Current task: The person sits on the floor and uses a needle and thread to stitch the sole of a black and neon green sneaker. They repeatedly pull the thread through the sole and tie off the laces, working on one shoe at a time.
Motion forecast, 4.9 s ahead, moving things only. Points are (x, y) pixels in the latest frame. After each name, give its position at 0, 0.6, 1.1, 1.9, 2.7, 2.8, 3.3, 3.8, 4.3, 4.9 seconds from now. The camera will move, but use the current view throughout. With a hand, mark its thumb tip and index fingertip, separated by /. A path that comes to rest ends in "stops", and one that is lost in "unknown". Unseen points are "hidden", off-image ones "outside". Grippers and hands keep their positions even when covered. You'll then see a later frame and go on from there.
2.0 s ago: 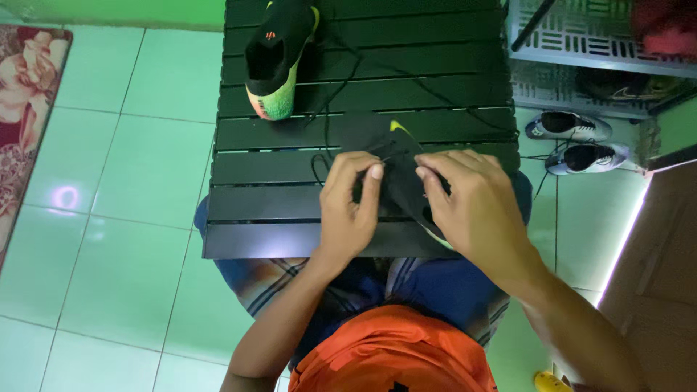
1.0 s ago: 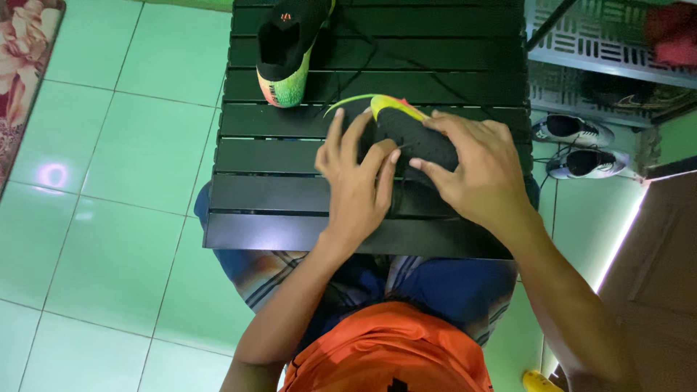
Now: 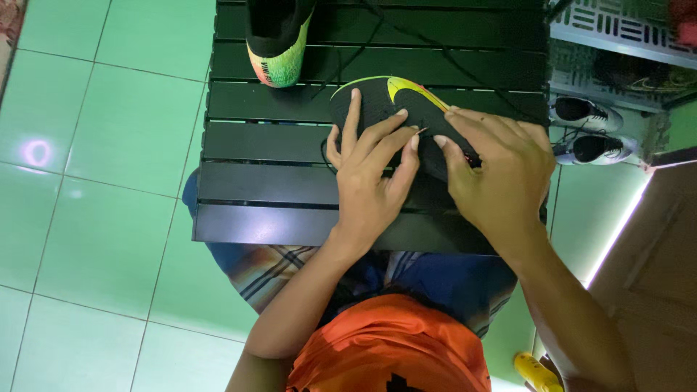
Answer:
black and neon sneaker: (427, 133) (430, 135) (431, 137) (409, 138) (407, 139) (407, 139) (404, 141) (407, 150) (411, 152) (413, 153)
black shoelace: (418, 132) (421, 130) (423, 133) (421, 150) (415, 151) (415, 150) (412, 146) (412, 160) stops
left hand: (412, 146)/(415, 133) (414, 147)/(417, 131) (417, 147)/(420, 132) (424, 163)/(417, 156) (420, 169)/(414, 159) (420, 168)/(414, 159) (413, 167)/(409, 150) (405, 174)/(408, 157) (406, 171)/(410, 152) (407, 170)/(400, 159)
right hand: (441, 139)/(450, 117) (434, 151)/(455, 112) (442, 141)/(454, 116) (437, 146)/(442, 136) (428, 148)/(436, 140) (427, 149)/(433, 137) (423, 148)/(428, 139) (426, 163)/(428, 147) (422, 161)/(425, 146) (422, 171)/(433, 149)

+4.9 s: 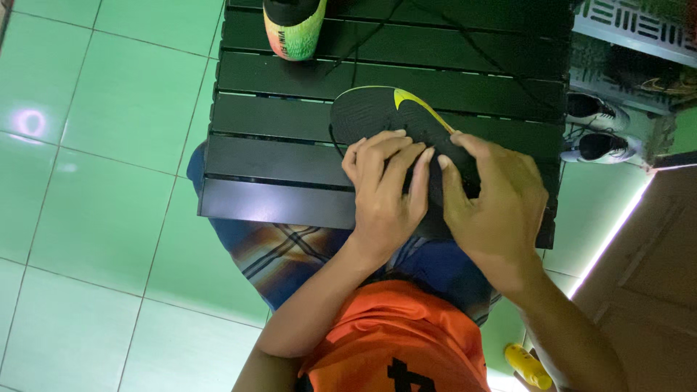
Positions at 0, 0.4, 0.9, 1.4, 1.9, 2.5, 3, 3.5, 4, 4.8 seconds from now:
right hand: (444, 161)/(458, 139) (450, 160)/(453, 142) (449, 165)/(449, 145) (442, 158)/(449, 143) (440, 161)/(445, 142) (437, 162)/(442, 145) (439, 161)/(442, 142) (439, 163)/(440, 147) (440, 166)/(443, 143) (444, 157)/(447, 138)

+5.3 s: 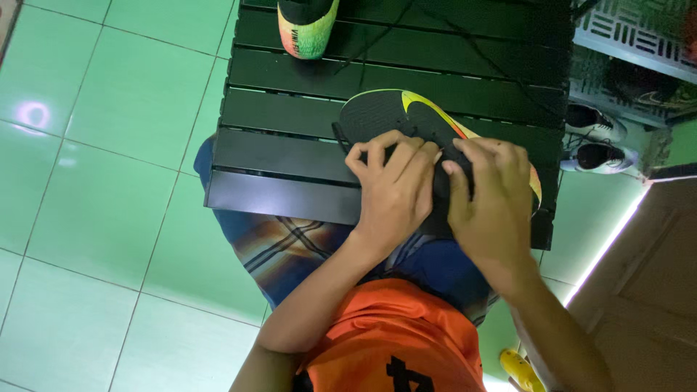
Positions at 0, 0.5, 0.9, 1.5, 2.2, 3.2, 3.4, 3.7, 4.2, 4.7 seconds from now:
black and neon sneaker: (442, 144) (454, 145) (455, 149) (451, 152) (458, 157) (457, 155) stops
black shoelace: (440, 150) (450, 154) (449, 160) (443, 169) (452, 170) (454, 168) stops
left hand: (430, 162)/(436, 146) (442, 171)/(446, 155) (444, 171)/(442, 159) (443, 179)/(440, 170) (449, 178)/(443, 170) (448, 180)/(446, 170) (448, 178)/(446, 170) (446, 176)/(447, 165) (444, 173)/(445, 165) (450, 172)/(448, 166)
right hand: (452, 163)/(460, 140) (461, 167)/(475, 142) (462, 173)/(474, 154) (452, 184)/(474, 157) (461, 176)/(476, 152) (464, 172)/(478, 151) (466, 171)/(474, 156) (468, 169)/(471, 156) (467, 171)/(468, 157) (466, 169)/(471, 152)

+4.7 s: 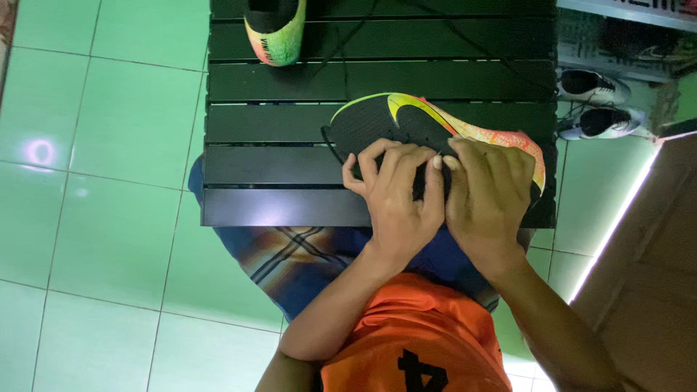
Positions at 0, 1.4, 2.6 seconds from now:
left hand: (435, 162)/(432, 156) (434, 161)/(436, 154) (437, 155)/(437, 143)

